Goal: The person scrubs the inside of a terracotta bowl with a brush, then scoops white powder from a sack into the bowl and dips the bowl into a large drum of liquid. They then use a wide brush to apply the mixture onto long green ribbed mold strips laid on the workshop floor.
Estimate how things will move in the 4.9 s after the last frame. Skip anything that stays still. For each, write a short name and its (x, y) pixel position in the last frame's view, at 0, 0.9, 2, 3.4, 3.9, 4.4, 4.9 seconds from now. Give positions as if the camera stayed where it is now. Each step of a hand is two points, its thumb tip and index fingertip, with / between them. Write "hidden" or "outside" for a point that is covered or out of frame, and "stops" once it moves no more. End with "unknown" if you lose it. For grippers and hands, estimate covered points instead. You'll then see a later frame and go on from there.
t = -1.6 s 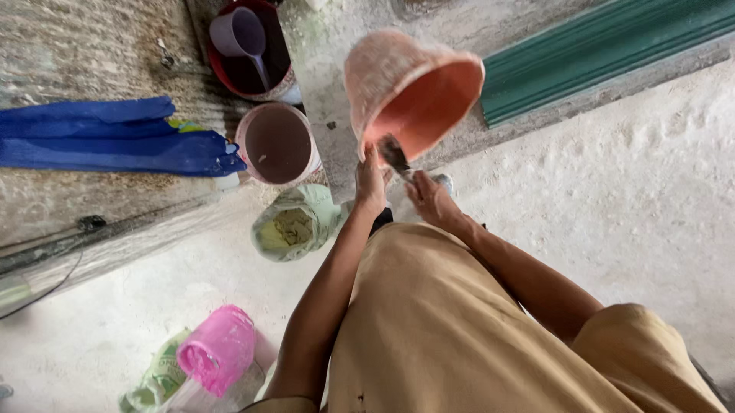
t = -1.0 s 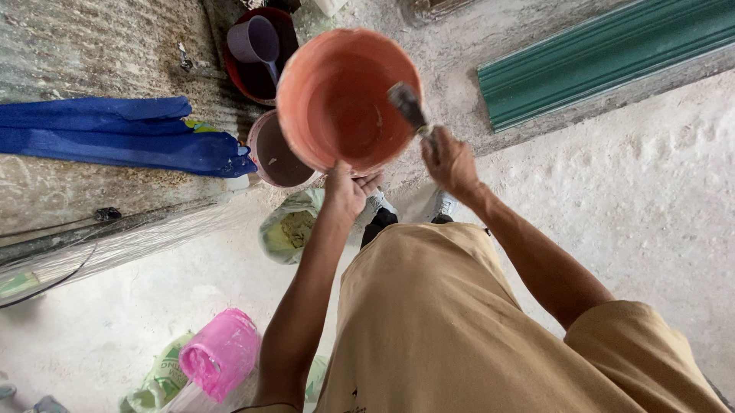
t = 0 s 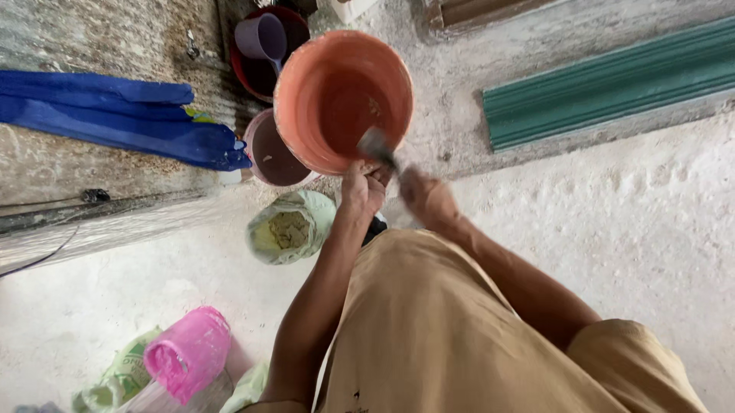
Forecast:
terracotta-colored bucket: (343, 102) (343, 91) (353, 93) (390, 141) (211, 224) (179, 265) (319, 140)
metal putty knife: (384, 155) (388, 125) (382, 148) (376, 109) (335, 106) (243, 214) (431, 111)
left hand: (359, 154)/(378, 153) (366, 144)/(379, 135) (367, 154)/(379, 149) (361, 180)/(368, 186) (239, 270)/(193, 274) (213, 308)/(172, 326) (301, 193)/(295, 189)
right hand: (406, 177)/(414, 176) (418, 135)/(423, 133) (419, 153)/(421, 150) (382, 134)/(386, 128) (343, 142)/(348, 143) (269, 232)/(275, 229) (440, 130)/(436, 127)

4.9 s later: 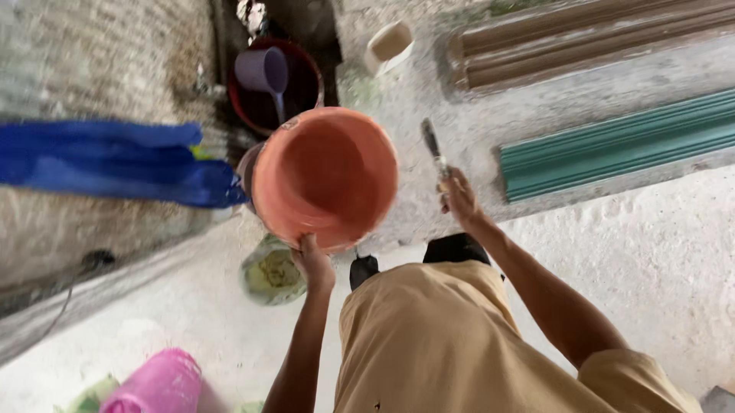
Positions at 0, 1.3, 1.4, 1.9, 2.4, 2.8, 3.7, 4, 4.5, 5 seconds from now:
terracotta-colored bucket: (325, 179) (394, 190) (395, 189) (390, 184) (404, 150) (427, 195) (408, 176) (415, 173) (424, 168) (412, 187)
wide paintbrush with red-tipped handle: hidden outside outside outside (602, 0) (403, 199) (391, 178) (420, 170) (393, 183) (439, 190)
left hand: (307, 234)/(298, 228) (394, 233)/(388, 227) (395, 233)/(388, 226) (396, 228)/(385, 219) (394, 195)/(394, 194) (380, 192)/(374, 173) (375, 160)/(393, 133) (377, 167)/(365, 173) (380, 181)/(375, 150) (390, 231)/(376, 234)
right hand: (447, 174)/(440, 169) outside outside outside (574, 47)/(591, 30) (421, 209)/(406, 186) (388, 187)/(381, 173) (421, 157)/(421, 149) (400, 174)/(394, 168) (420, 181)/(417, 172)

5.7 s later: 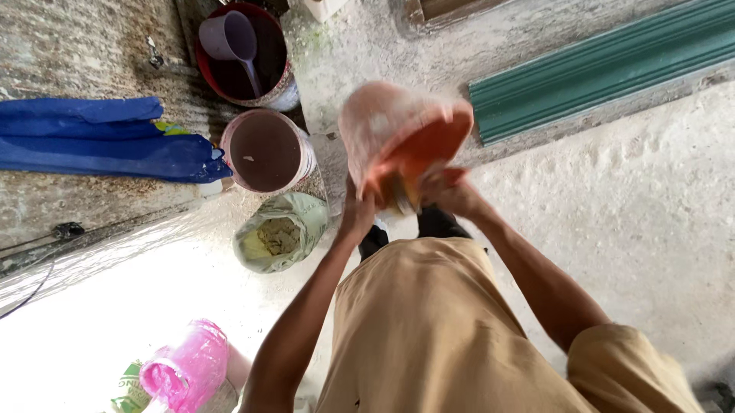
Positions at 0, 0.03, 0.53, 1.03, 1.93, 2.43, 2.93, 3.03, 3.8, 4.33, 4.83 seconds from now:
terracotta-colored bucket: (402, 140) (401, 140) (385, 142) (377, 150) (367, 159) (375, 166) (379, 164) (376, 167) (390, 233) (453, 301) (462, 326)
wide paintbrush with red-tipped handle: (413, 186) (410, 191) (408, 153) (426, 142) (418, 177) (395, 159) (423, 164) (423, 136) (457, 234) (457, 253) (456, 270)
left hand: (369, 188)/(353, 166) (369, 185)/(355, 163) (371, 194)/(339, 169) (383, 206)/(347, 199) (361, 206)/(321, 205) (393, 219)/(345, 214) (393, 221)/(354, 216) (397, 221)/(358, 218) (431, 277)/(396, 286) (509, 317)/(484, 351) (531, 334)/(515, 367)
right hand: (432, 168)/(434, 164) (428, 173)/(430, 168) (391, 150)/(388, 141) (403, 148)/(400, 140) (422, 179)/(421, 177) (379, 157)/(376, 156) (411, 165)/(408, 163) (415, 150)/(414, 147) (458, 238)/(454, 233) (458, 313)/(444, 310) (457, 318)/(440, 313)

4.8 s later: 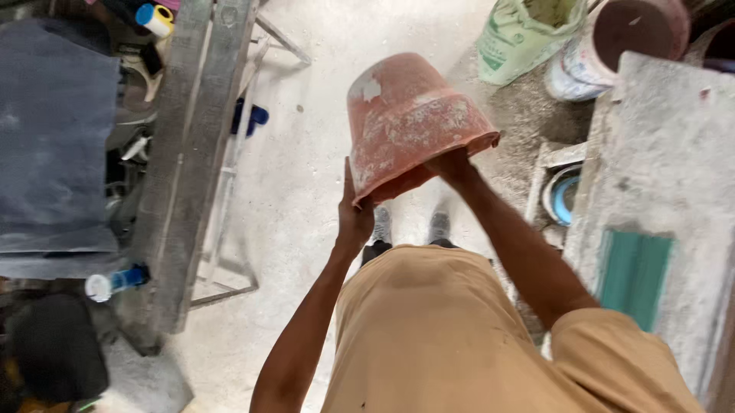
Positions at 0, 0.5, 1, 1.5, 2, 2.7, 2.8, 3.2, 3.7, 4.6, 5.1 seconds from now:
terracotta-colored bucket: (416, 126) (395, 140) (367, 142) (363, 161) (371, 137) (330, 146) (338, 153) (327, 151) (342, 150) (332, 167) (343, 155)
wide paintbrush with red-tipped handle: (462, 152) (438, 148) (457, 140) (404, 141) (384, 178) (387, 179) (374, 199) (374, 194) (350, 165) (398, 170) (382, 134)
left hand: (369, 189)/(348, 158) (367, 204)/(334, 179) (342, 196)/(341, 188) (344, 221)/(345, 206) (345, 210)/(319, 192) (323, 220)/(294, 202) (319, 217)/(291, 201) (310, 218)/(281, 210) (322, 217)/(299, 205) (313, 227)/(302, 218) (319, 221)/(323, 209)
right hand: (410, 130)/(419, 118) (430, 155)/(430, 154) (449, 140)/(450, 138) (397, 155)/(393, 138) (364, 164)/(364, 147) (371, 179)/(375, 170) (374, 187)/(375, 174) (370, 184)/(370, 176) (338, 150)/(339, 142) (385, 172)/(385, 169) (376, 137)/(378, 127)

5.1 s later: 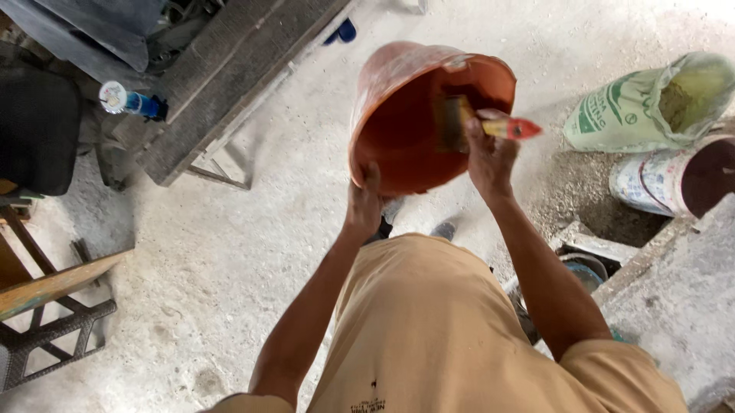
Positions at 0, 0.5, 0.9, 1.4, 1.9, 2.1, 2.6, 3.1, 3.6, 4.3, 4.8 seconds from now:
terracotta-colored bucket: (430, 118) (427, 119) (418, 119) (404, 118) (382, 111) (366, 117) (379, 123) (374, 95) (367, 95) (374, 80) (408, 80)
wide paintbrush with red-tipped handle: (480, 124) (452, 156) (434, 150) (426, 160) (407, 170) (410, 162) (388, 174) (400, 138) (428, 130) (431, 88) (428, 111)
left hand: (370, 165)/(375, 155) (375, 171)/(350, 139) (365, 178)/(351, 150) (354, 178)/(336, 148) (344, 165)/(322, 146) (333, 175)/(337, 164) (333, 164)/(336, 153) (347, 156)/(325, 135) (328, 152)/(325, 136) (339, 145)/(350, 134) (368, 159)/(338, 127)
right hand: (474, 123)/(480, 115) (434, 141)/(438, 138) (412, 147)/(410, 146) (414, 156)/(413, 157) (402, 167)/(405, 162) (402, 166)/(403, 158) (388, 168)/(391, 161) (394, 143)/(394, 130) (419, 129)/(424, 124) (417, 96)/(422, 79) (392, 112)/(393, 106)

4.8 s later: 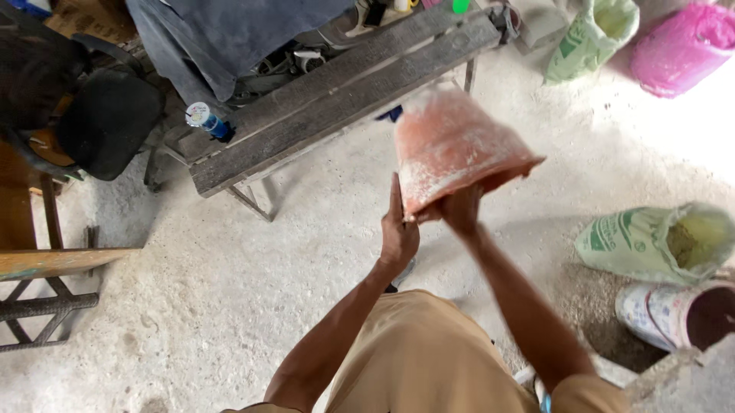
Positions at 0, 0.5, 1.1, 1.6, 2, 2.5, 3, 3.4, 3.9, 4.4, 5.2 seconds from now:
terracotta-colored bucket: (459, 153) (439, 156) (416, 159) (415, 174) (433, 186) (446, 188) (429, 179) (436, 192) (412, 201) (423, 188) (440, 192)
wide paintbrush with red-tipped handle: (473, 181) (466, 198) (453, 207) (435, 185) (409, 206) (437, 178) (411, 183) (419, 200) (425, 210) (407, 189) (442, 187)
left hand: (407, 212)/(389, 177) (388, 208)/(372, 182) (367, 195)/(367, 184) (365, 199)/(364, 192) (380, 201)/(367, 175) (388, 196)/(381, 169) (371, 190)/(366, 165) (381, 199)/(377, 166) (361, 193)/(360, 184) (369, 200)/(372, 202) (383, 194)/(378, 169)
right hand: (435, 179)/(437, 174) (450, 193)/(449, 186) (447, 213)/(450, 207) (436, 185)/(438, 175) (408, 211)/(405, 204) (429, 178)/(425, 168) (405, 184)/(402, 176) (427, 191)/(414, 178) (421, 209)/(422, 201) (408, 197)/(413, 186) (439, 201)/(434, 181)

